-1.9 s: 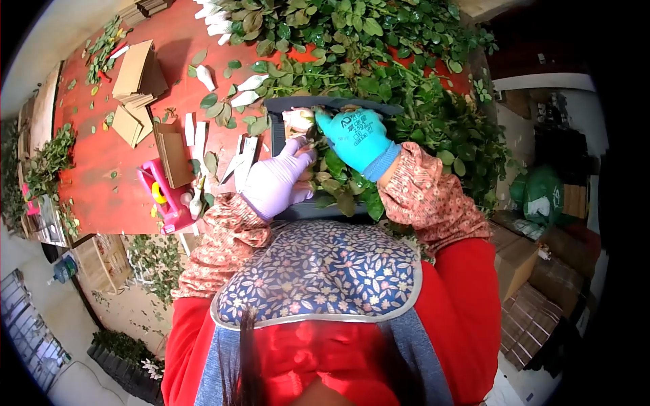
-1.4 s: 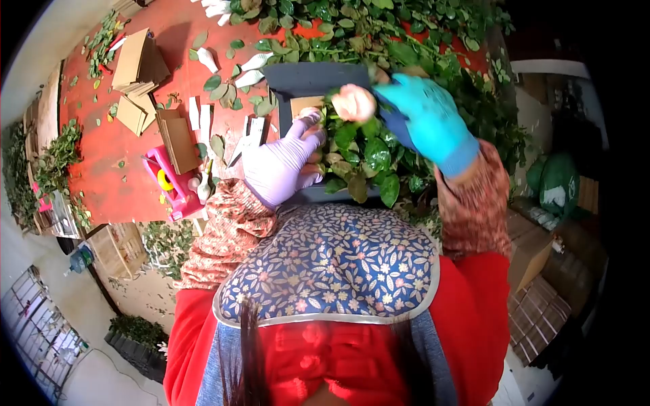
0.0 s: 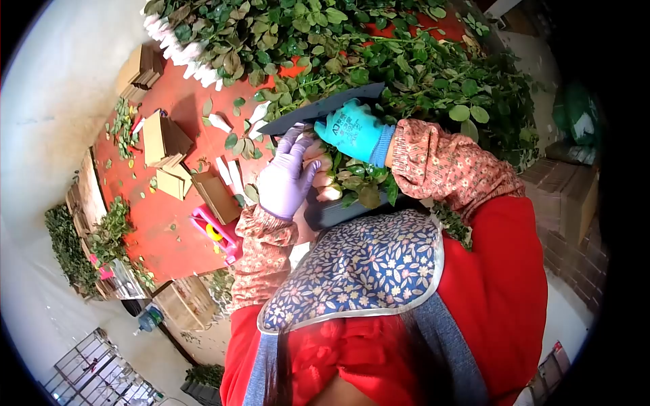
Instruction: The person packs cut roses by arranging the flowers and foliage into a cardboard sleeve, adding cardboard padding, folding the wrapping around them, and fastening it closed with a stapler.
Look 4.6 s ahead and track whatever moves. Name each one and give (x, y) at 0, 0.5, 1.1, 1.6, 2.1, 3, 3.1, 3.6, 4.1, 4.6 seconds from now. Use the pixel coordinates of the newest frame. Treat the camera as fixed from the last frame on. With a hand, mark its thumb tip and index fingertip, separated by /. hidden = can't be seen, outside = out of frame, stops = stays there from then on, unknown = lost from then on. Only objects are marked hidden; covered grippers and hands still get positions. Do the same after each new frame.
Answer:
left hand: (313, 162)/(308, 139) (320, 163)/(316, 144) (311, 165)/(318, 144) (326, 170)/(325, 141) (296, 170)/(289, 151) (295, 164)/(290, 147) (291, 171)/(283, 157) (317, 185)/(299, 177) (316, 184)/(311, 161) (311, 182)/(311, 161)
right hand: (327, 130)/(328, 122) (340, 146)/(333, 135) (322, 147)/(325, 138) (336, 147)/(344, 146) (340, 137)/(324, 124) (338, 136)/(321, 124) (338, 137)/(323, 125) (336, 139)/(322, 125) (329, 153)/(318, 140) (320, 146)/(312, 125)

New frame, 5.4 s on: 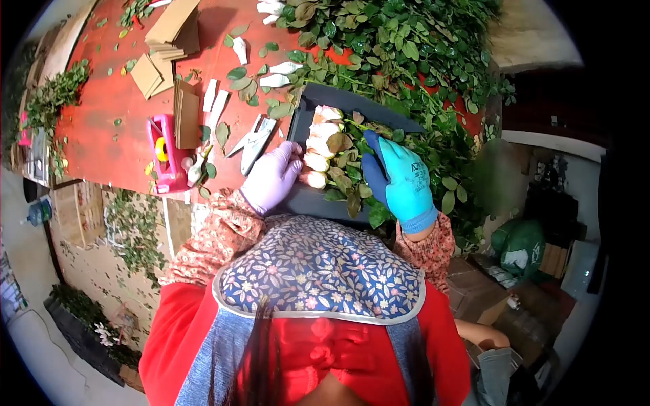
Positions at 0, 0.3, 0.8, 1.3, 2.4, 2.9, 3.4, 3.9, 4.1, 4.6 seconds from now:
left hand: (297, 163)/(297, 152) (284, 142)/(281, 134) (306, 109)/(299, 119) (299, 107)/(296, 115) (299, 151)/(301, 138) (302, 148)/(304, 129) (308, 152)/(311, 128) (323, 155)/(332, 131) stops
right hand: (369, 157)/(372, 134) (383, 165)/(385, 144) (385, 153)/(387, 134) (387, 155)/(389, 136) (344, 171)/(364, 160) (338, 172)/(360, 161) (353, 160)/(365, 146) (339, 143)/(352, 121) (339, 146)/(346, 122) (340, 144)/(346, 121)

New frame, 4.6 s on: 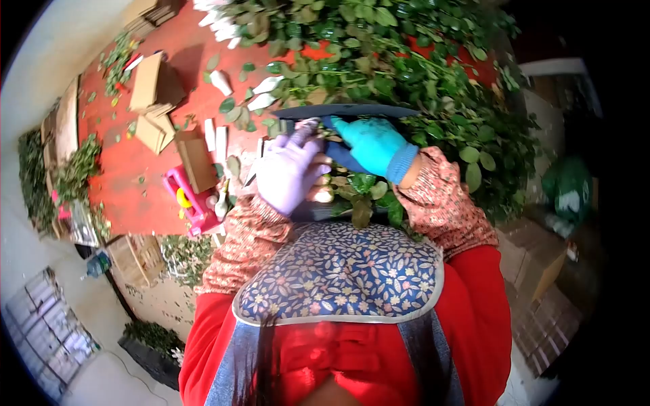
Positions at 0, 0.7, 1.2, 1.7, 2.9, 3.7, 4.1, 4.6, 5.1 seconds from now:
dark grey wrapping sleeve: (335, 162) (335, 162) (335, 162) (335, 162) (335, 162) (335, 162) (341, 148) (347, 160) (345, 163)
brown cardboard padding piece: (196, 161) (192, 156) (304, 155) (259, 168) (334, 147) (331, 150) (332, 127) (323, 132) (322, 129)
left hand: (324, 168)/(322, 143) (188, 168)/(177, 161) (300, 167)/(291, 158) (251, 173)/(243, 173) (327, 161)/(323, 124) (332, 167)/(312, 135) (321, 131)/(315, 124) (334, 183)/(329, 149) (328, 141)/(316, 121)
right hand: (333, 150)/(334, 124) (341, 156)/(333, 128) (330, 163)/(333, 150) (360, 171)/(359, 162) (345, 150)/(354, 162) (363, 203)/(369, 202) (357, 147)/(358, 144) (340, 118)/(333, 70) (329, 128)/(327, 116)

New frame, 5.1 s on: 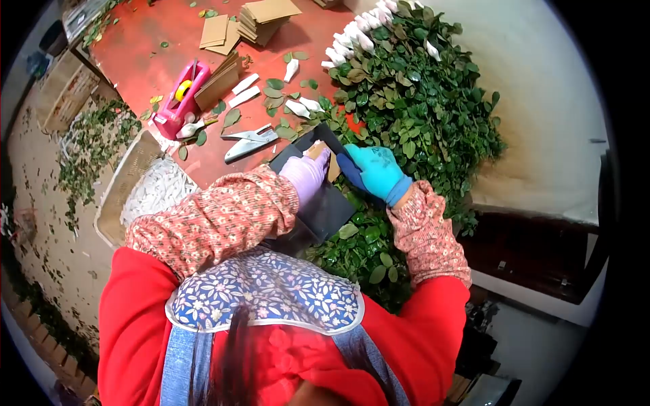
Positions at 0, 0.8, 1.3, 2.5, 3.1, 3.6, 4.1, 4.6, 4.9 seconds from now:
dark grey wrapping sleeve: (317, 193) (312, 182) (311, 178) (309, 178) (312, 177) (322, 178) (321, 181) (322, 183) (320, 187)
left hand: (320, 170)/(325, 153) (282, 173)/(282, 168) (280, 189)/(273, 158) (283, 164)/(278, 162) (291, 166)/(276, 166) (290, 161)/(275, 166) (288, 159)/(278, 165) (236, 159)/(251, 124) (243, 149)/(255, 147)
right hand: (343, 161)/(347, 155) (317, 193)/(316, 184) (318, 191)/(315, 181) (317, 191)/(316, 178) (316, 192)/(316, 186) (278, 210)/(302, 177) (281, 194)/(296, 168) stops

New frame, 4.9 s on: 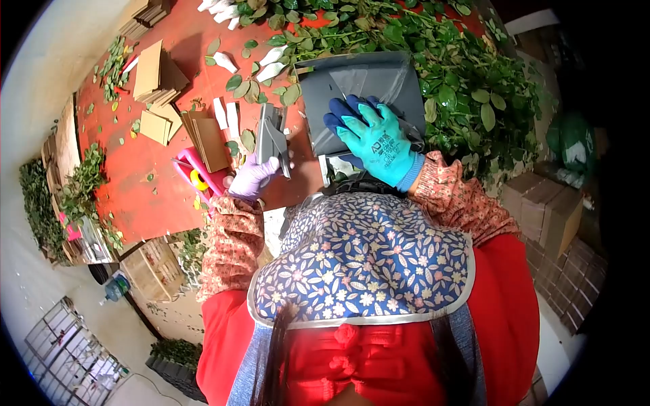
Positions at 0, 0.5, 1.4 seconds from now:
silver plier stapler: (270, 140) (281, 137) (297, 132)
left hand: (278, 161)/(284, 144) (273, 172)/(278, 154) (277, 154)/(296, 132)

